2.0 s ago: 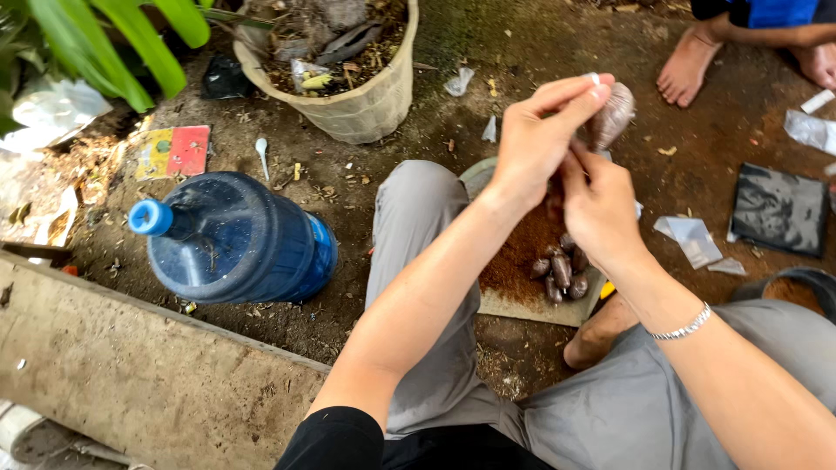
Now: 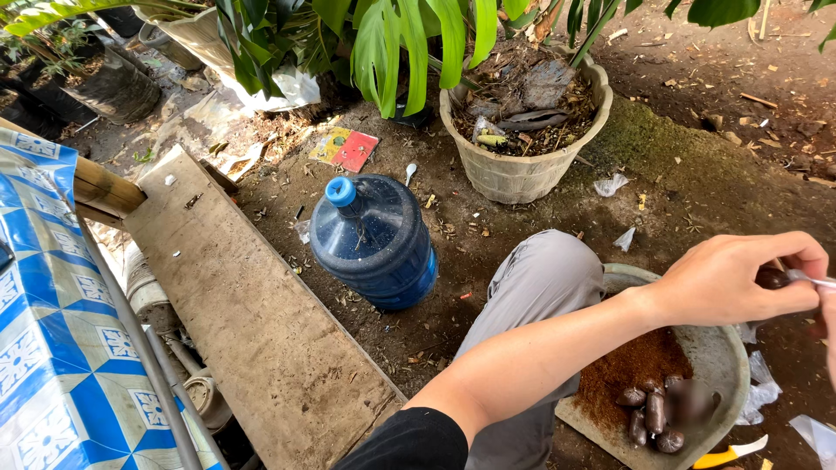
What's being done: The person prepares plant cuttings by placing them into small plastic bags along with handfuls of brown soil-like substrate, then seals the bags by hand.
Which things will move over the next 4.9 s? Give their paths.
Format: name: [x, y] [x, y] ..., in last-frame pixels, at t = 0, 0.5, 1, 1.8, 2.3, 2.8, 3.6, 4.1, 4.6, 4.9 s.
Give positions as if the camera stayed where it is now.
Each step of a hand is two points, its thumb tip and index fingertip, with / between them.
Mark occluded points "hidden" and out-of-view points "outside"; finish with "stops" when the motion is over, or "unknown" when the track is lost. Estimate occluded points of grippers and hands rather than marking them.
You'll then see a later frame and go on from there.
small clear plastic bag with brown substrate: [776, 277] [770, 281] [807, 286] [795, 296] [793, 288] [785, 289] [784, 294] [785, 296] [789, 297] [790, 303]
left hand: [812, 295]/[805, 280] [798, 300]/[801, 283] [832, 306]/[820, 295] [824, 311]/[823, 301] [815, 297]/[810, 295] [806, 299]/[803, 293] [803, 310]/[800, 297] [809, 315]/[804, 298] [809, 316]/[808, 297] [817, 326]/[815, 305]

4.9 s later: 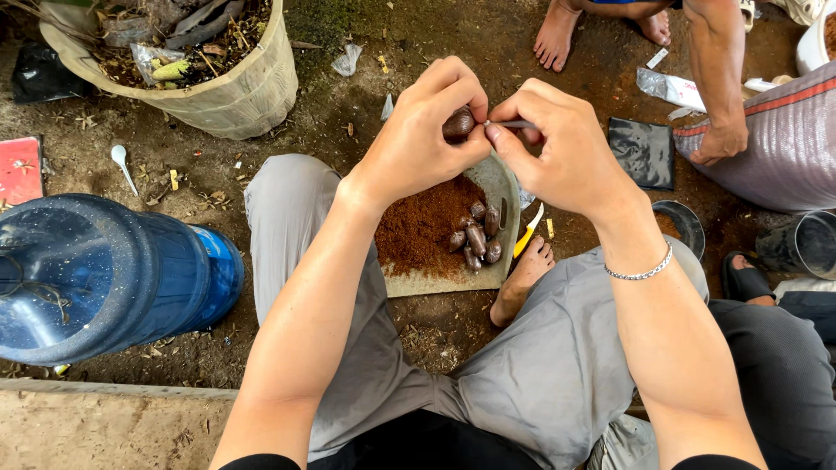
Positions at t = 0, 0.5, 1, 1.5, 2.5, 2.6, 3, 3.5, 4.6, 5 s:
small clear plastic bag with brown substrate: [461, 124] [457, 126] [456, 125] [456, 127] [449, 136] [450, 137] [451, 141] [452, 138] [477, 123] [471, 115]
left hand: [486, 134]/[474, 116] [479, 134]/[471, 114] [477, 133]/[468, 115] [480, 134]/[468, 119] [467, 139]/[461, 124] [468, 141]/[461, 126] [466, 143]/[463, 126] [468, 140]/[465, 121] [474, 134]/[507, 89] [485, 122]/[509, 88]
right hand: [496, 132]/[496, 124] [492, 131]/[493, 122] [495, 128]/[498, 120] [492, 132]/[490, 119] [484, 137]/[479, 125] [484, 143]/[482, 132] [482, 139]/[478, 127] [488, 138]/[487, 130] [497, 120]/[497, 113] [497, 117]/[496, 104]

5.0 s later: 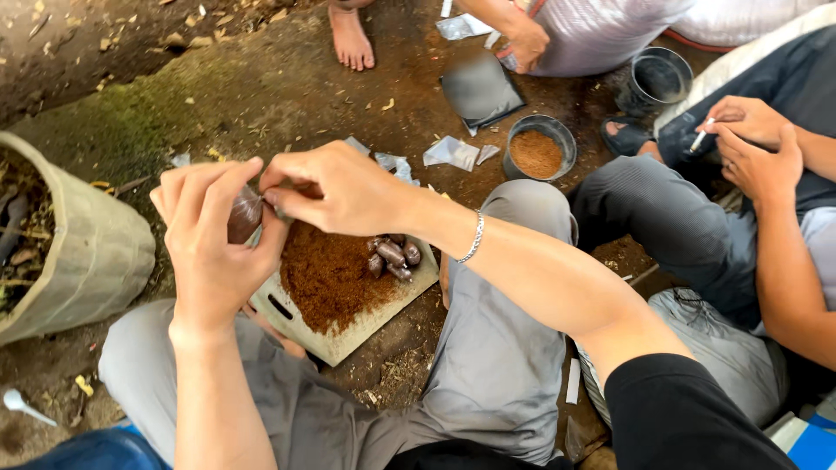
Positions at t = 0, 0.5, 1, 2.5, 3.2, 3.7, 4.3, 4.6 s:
small clear plastic bag with brown substrate: [246, 213] [289, 244] [290, 243] [256, 259] [262, 272] [181, 204] [234, 168] [193, 155]
left hand: [271, 204]/[258, 172] [308, 242]/[296, 222] [291, 249]/[287, 228] [220, 276]/[224, 264] [236, 279]/[232, 272] [146, 200]/[139, 204] [215, 166]/[217, 170] [194, 150]/[193, 148]
right hand: [271, 199]/[264, 186] [302, 240]/[313, 225] [295, 252]/[315, 239] [343, 229]/[358, 229] [298, 258]/[291, 249] [268, 202]/[253, 182] [251, 312]/[231, 300] [250, 180]/[234, 167]

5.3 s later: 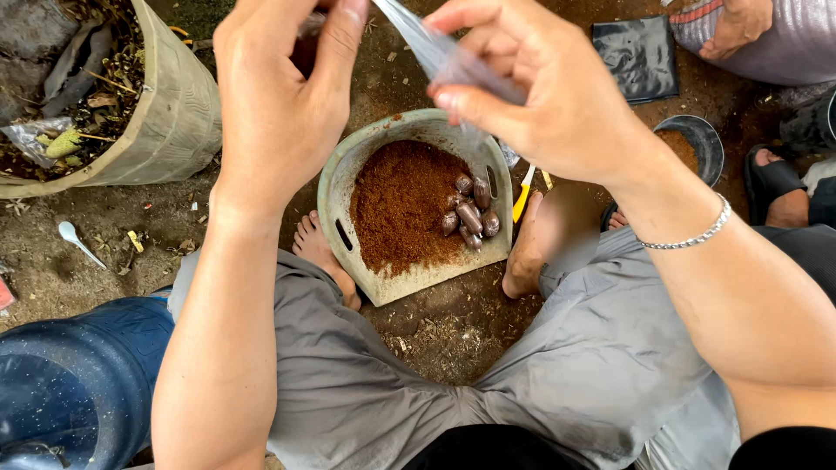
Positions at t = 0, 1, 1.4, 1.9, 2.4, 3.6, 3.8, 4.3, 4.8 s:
small clear plastic bag with brown substrate: [418, 46] [426, 82] [399, 70] [420, 90] [401, 69] [387, 69] [395, 79] [412, 100] [402, 96]
left hand: [347, 15]/[355, 0] [430, 44]/[428, 44] [390, 52]/[390, 30] [436, 100]/[416, 73] [384, 59]/[391, 46] [390, 56]/[366, 44] [383, 56]/[363, 46] [401, 79]/[396, 74] [390, 78]/[392, 62]
right hand: [444, 106]/[437, 29] [431, 34]/[440, 49] [405, 61]/[405, 51] [432, 53]/[434, 57] [421, 77]/[423, 65] [401, 66]/[420, 53] [414, 88]/[424, 64] [425, 93]/[433, 61] [413, 95]/[416, 78]

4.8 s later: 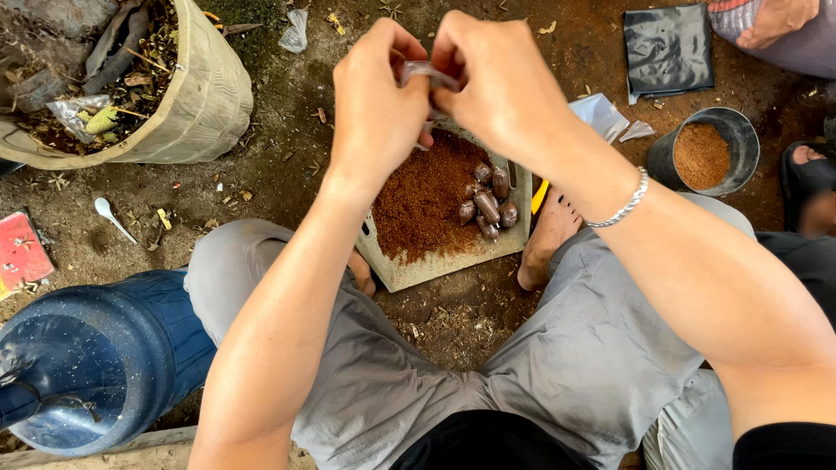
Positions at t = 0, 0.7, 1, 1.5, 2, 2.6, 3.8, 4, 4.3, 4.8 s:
small clear plastic bag with brown substrate: [426, 86] [413, 88] [427, 103] [421, 90] [431, 74] [430, 105] [400, 127] [379, 135] [365, 104] [372, 85]
left hand: [414, 68]/[417, 52] [409, 90]/[409, 69] [418, 78]/[412, 72] [408, 78]/[406, 79] [421, 36]/[418, 29] [407, 62]/[410, 49] [378, 115]/[381, 102] [370, 115]/[365, 101] [357, 84]/[348, 81] [362, 67]/[357, 66]
right hand: [437, 86]/[440, 68] [433, 77]/[440, 62] [442, 76]/[434, 66] [436, 76]/[435, 67] [441, 62]/[448, 52] [452, 85]/[451, 64] [467, 113]/[466, 115] [448, 214]/[447, 217] [422, 254]/[416, 252] [399, 209]/[410, 176]

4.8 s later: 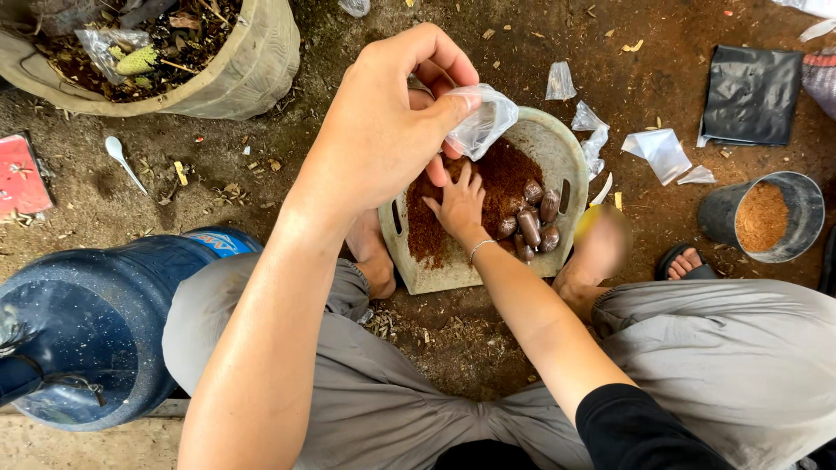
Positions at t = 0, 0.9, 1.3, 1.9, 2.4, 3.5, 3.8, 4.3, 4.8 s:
small clear plastic bag with brown substrate: [479, 120] [496, 115] [502, 98] [502, 101] [509, 97] [517, 91] [519, 89] [525, 91] [518, 85]
left hand: [474, 96]/[465, 90] [491, 83]/[481, 80] [486, 68]/[481, 60] [494, 66]/[484, 62] [497, 64]/[492, 56] [505, 58]/[498, 56] [505, 60]/[500, 51] [514, 54]/[507, 49] [506, 55]/[505, 43]
right hand: [427, 201]/[447, 167] [463, 204]/[457, 180] [462, 170]/[463, 158] [449, 272]/[460, 251] [454, 189]/[463, 171] [431, 283]/[434, 275] [451, 201]/[453, 188] [454, 225]/[444, 198] [459, 187]/[463, 182]

